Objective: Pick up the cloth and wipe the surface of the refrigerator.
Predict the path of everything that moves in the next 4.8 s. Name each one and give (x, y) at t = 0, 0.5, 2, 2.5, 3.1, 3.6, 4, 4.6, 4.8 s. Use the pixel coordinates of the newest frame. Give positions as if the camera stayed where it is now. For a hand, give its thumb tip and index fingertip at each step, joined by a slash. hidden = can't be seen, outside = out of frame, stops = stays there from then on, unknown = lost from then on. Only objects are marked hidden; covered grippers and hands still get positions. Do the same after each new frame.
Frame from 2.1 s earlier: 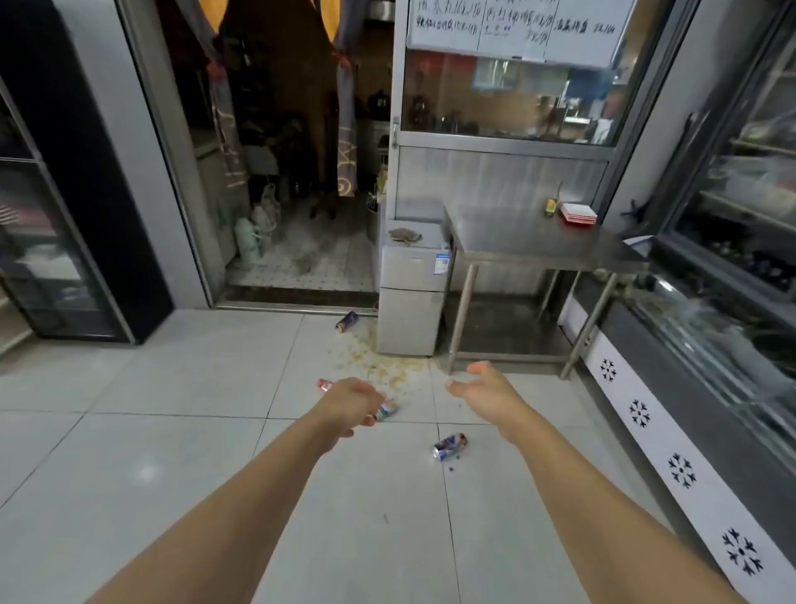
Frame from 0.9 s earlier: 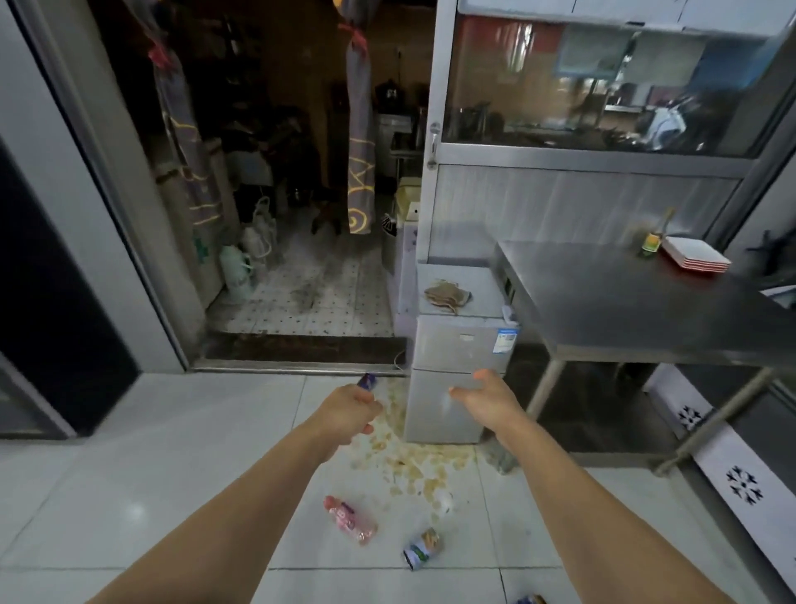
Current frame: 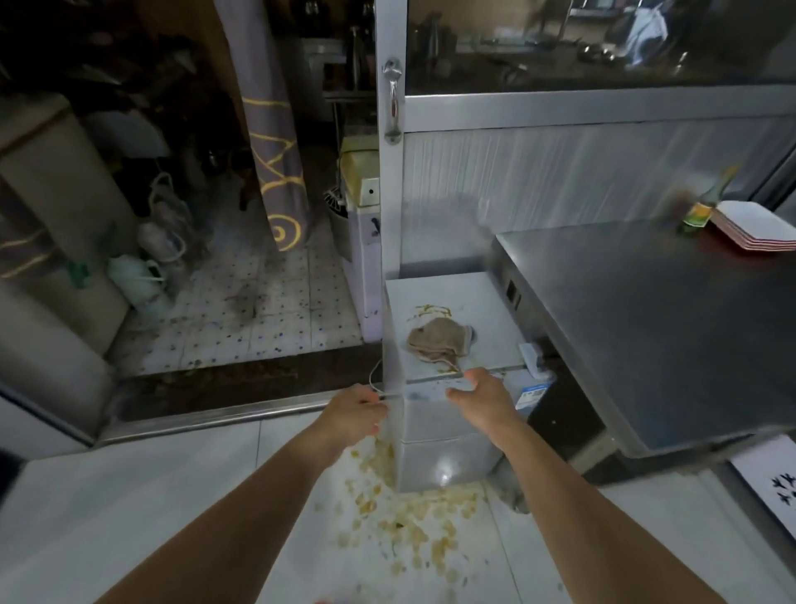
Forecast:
brown cleaning cloth: (440, 340) (436, 336) (368, 314) (356, 289) (415, 283) (415, 301) (417, 302) (436, 337) (460, 325)
left hand: (386, 408)/(386, 403) (382, 348)/(379, 343) (344, 283)/(343, 280) (333, 267)/(344, 255) (370, 259)/(379, 252) (379, 280)/(388, 271) (374, 284)/(385, 275) (396, 294)/(410, 286) (406, 293)/(426, 284)
right hand: (446, 385)/(464, 372) (423, 349)/(436, 332) (379, 269)/(393, 265) (353, 273)/(358, 273) (413, 268)/(408, 265) (410, 284)/(422, 270) (392, 286)/(402, 274) (414, 313)/(433, 303) (441, 301)/(455, 293)

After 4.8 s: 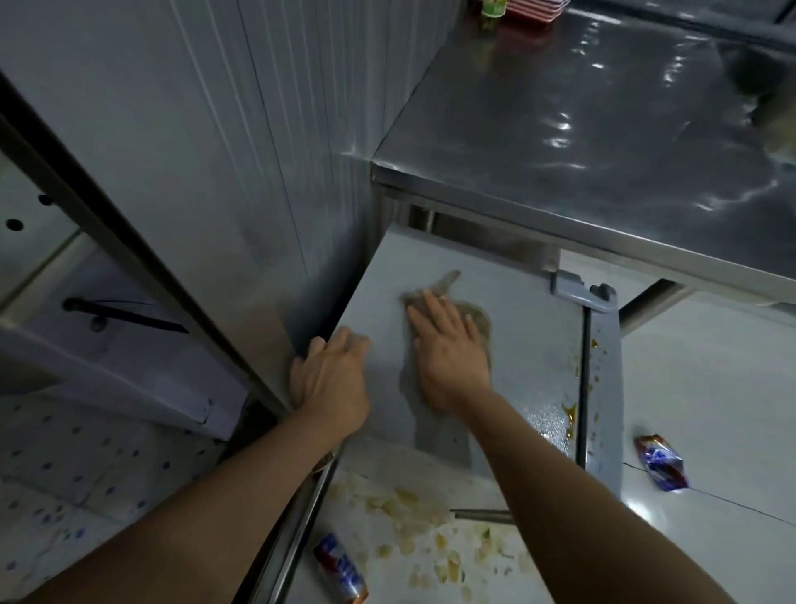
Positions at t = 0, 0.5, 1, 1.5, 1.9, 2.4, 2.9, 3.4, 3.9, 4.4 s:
brown cleaning cloth: (449, 334) (494, 303) (582, 349) (584, 356) (582, 464) (574, 451) (583, 428) (600, 325) (594, 311) (561, 296)
left hand: (358, 380)/(369, 333) (398, 340)/(397, 297) (479, 359)/(490, 315) (495, 374)/(515, 329) (485, 429)/(510, 379) (465, 422)/(492, 375) (485, 394)/(499, 346) (512, 350)/(517, 305) (473, 322)/(472, 280) (482, 321)/(479, 279)
right hand: (420, 335)/(415, 302) (466, 307)/(464, 276) (559, 319)/(582, 296) (573, 329)/(589, 306) (559, 475)/(575, 438) (512, 451)/(529, 406) (554, 433)/(579, 399) (600, 311)/(622, 292) (591, 299)/(608, 277) (534, 283)/(527, 263)

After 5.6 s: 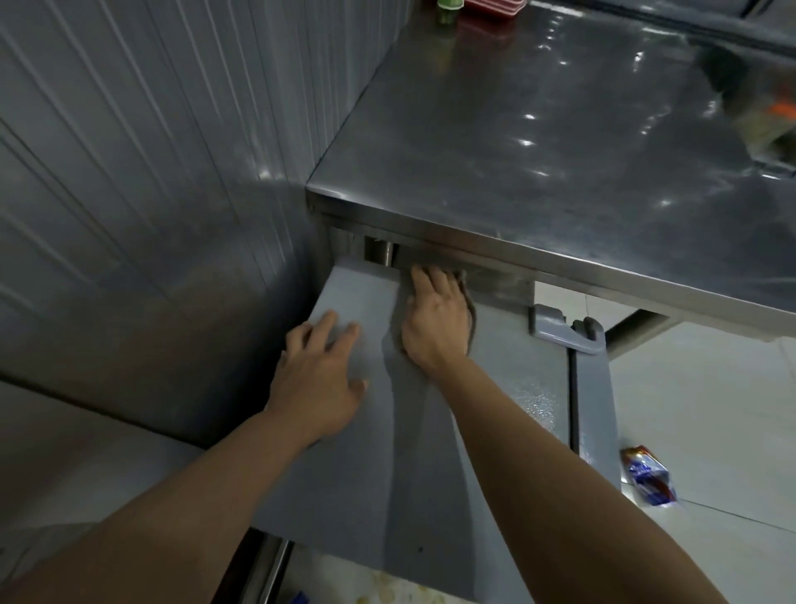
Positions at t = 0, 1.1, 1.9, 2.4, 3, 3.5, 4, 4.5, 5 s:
brown cleaning cloth: (443, 305) (348, 297) (339, 317) (445, 343) (533, 402) (570, 386) (589, 571) (462, 493) (452, 463)
left hand: (366, 373)/(354, 314) (346, 389)/(319, 326) (308, 447)/(260, 428) (358, 462)/(342, 409) (430, 478)/(410, 413) (496, 492)/(498, 418) (461, 548)/(458, 473) (318, 524)/(319, 454) (277, 530)/(289, 456)
right hand: (416, 297)/(418, 268) (329, 277)/(317, 256) (325, 320)/(306, 290) (435, 344)/(419, 304) (525, 409)/(521, 362) (572, 380)/(580, 344) outside/(587, 526) (421, 512)/(452, 449) (415, 476)/(441, 423)

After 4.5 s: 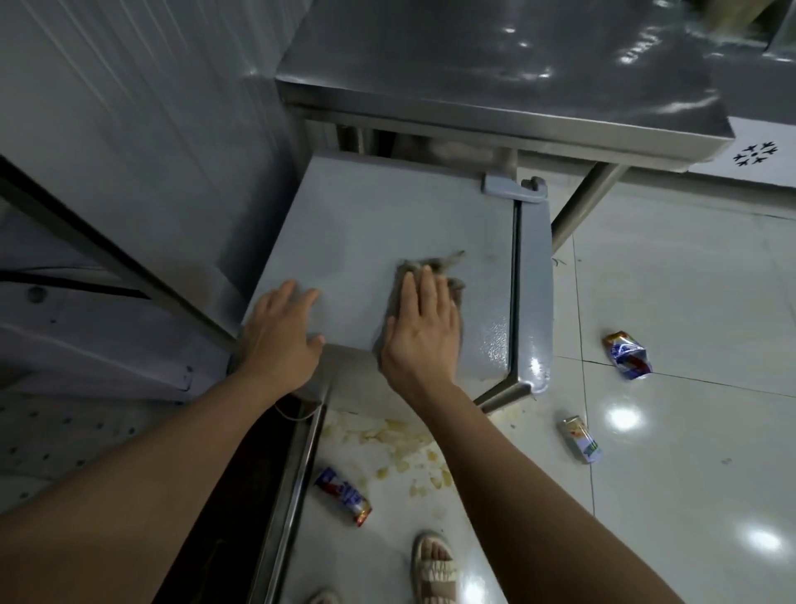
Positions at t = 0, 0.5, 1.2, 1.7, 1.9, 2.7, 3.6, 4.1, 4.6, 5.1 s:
brown cleaning cloth: (424, 296) (416, 280) (334, 265) (296, 280) (291, 273) (261, 301) (421, 338) (455, 339) (517, 346) (512, 355)
left hand: (319, 332)/(314, 287) (289, 337)/(291, 287) (264, 345)/(248, 292) (267, 354)/(242, 302) (259, 363)/(230, 309) (226, 388)/(200, 334) (281, 370)/(281, 310) (364, 384)/(379, 324) (371, 397)/(382, 332) (367, 376)/(380, 331)
right hand: (393, 310)/(415, 268) (388, 291)/(406, 254) (313, 284)/(314, 241) (285, 294)/(275, 256) (283, 275)/(271, 246) (252, 340)/(238, 316) (416, 372)/(407, 333) (450, 375)/(441, 323) (509, 377)/(518, 341) (507, 377)/(518, 346)

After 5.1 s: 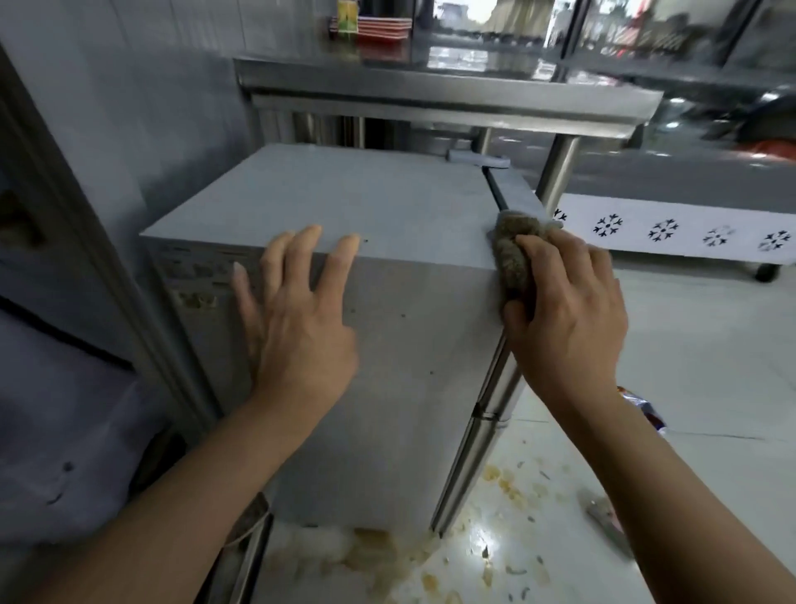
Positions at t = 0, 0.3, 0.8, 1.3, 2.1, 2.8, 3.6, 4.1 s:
brown cleaning cloth: (522, 253) (525, 254) (503, 374) (416, 360) (338, 273) (248, 264) (243, 362) (267, 313)
left hand: (327, 328)/(344, 240) (351, 300)/(344, 238) (350, 335)/(324, 260) (302, 338)/(260, 265) (233, 373)/(198, 305) (223, 388)/(150, 340) (206, 421)/(176, 386) (220, 421)/(185, 371)
right hand: (523, 290)/(528, 238) (522, 300)/(533, 235) (485, 406)/(485, 361) (398, 396)/(377, 355) (310, 313)/(283, 262) (240, 318)/(199, 274) (234, 402)/(206, 373) (262, 354)/(222, 314)

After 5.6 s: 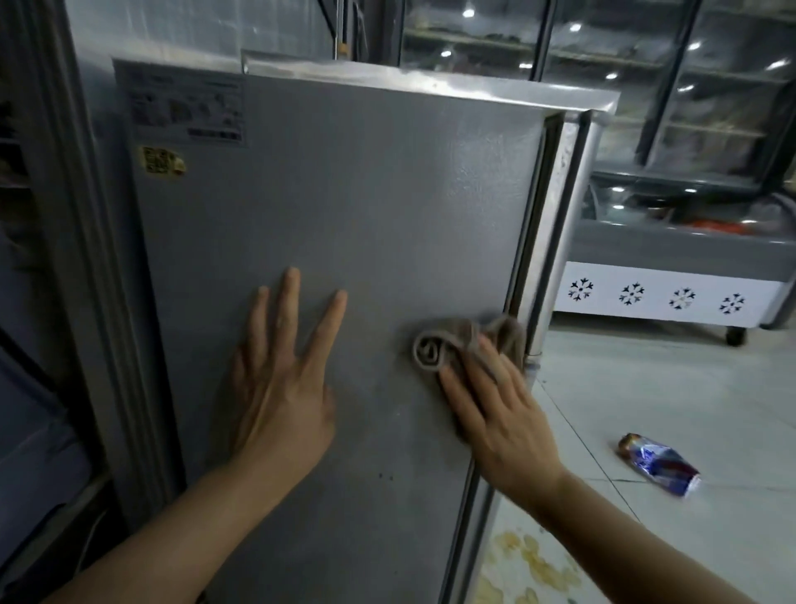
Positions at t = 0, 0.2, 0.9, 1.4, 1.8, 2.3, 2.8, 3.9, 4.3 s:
brown cleaning cloth: (466, 357) (489, 314) (442, 457) (385, 433) (341, 345) (296, 325) (238, 344) (233, 442) (291, 500)
left hand: (323, 394)/(334, 294) (331, 414)/(356, 312) (321, 459)/(368, 373) (269, 471)/(302, 381) (212, 491)/(233, 396) (214, 496)/(194, 407) (198, 488)/(159, 408) (166, 529)/(163, 461) (213, 522)/(172, 443)
right hand: (460, 394)/(446, 347) (488, 342)/(478, 295) (450, 495)/(421, 455) (389, 470)/(358, 432) (341, 383)/(318, 340) (297, 371)/(271, 326) (246, 381)/(209, 342) (255, 467)/(211, 444) (313, 538)/(279, 505)

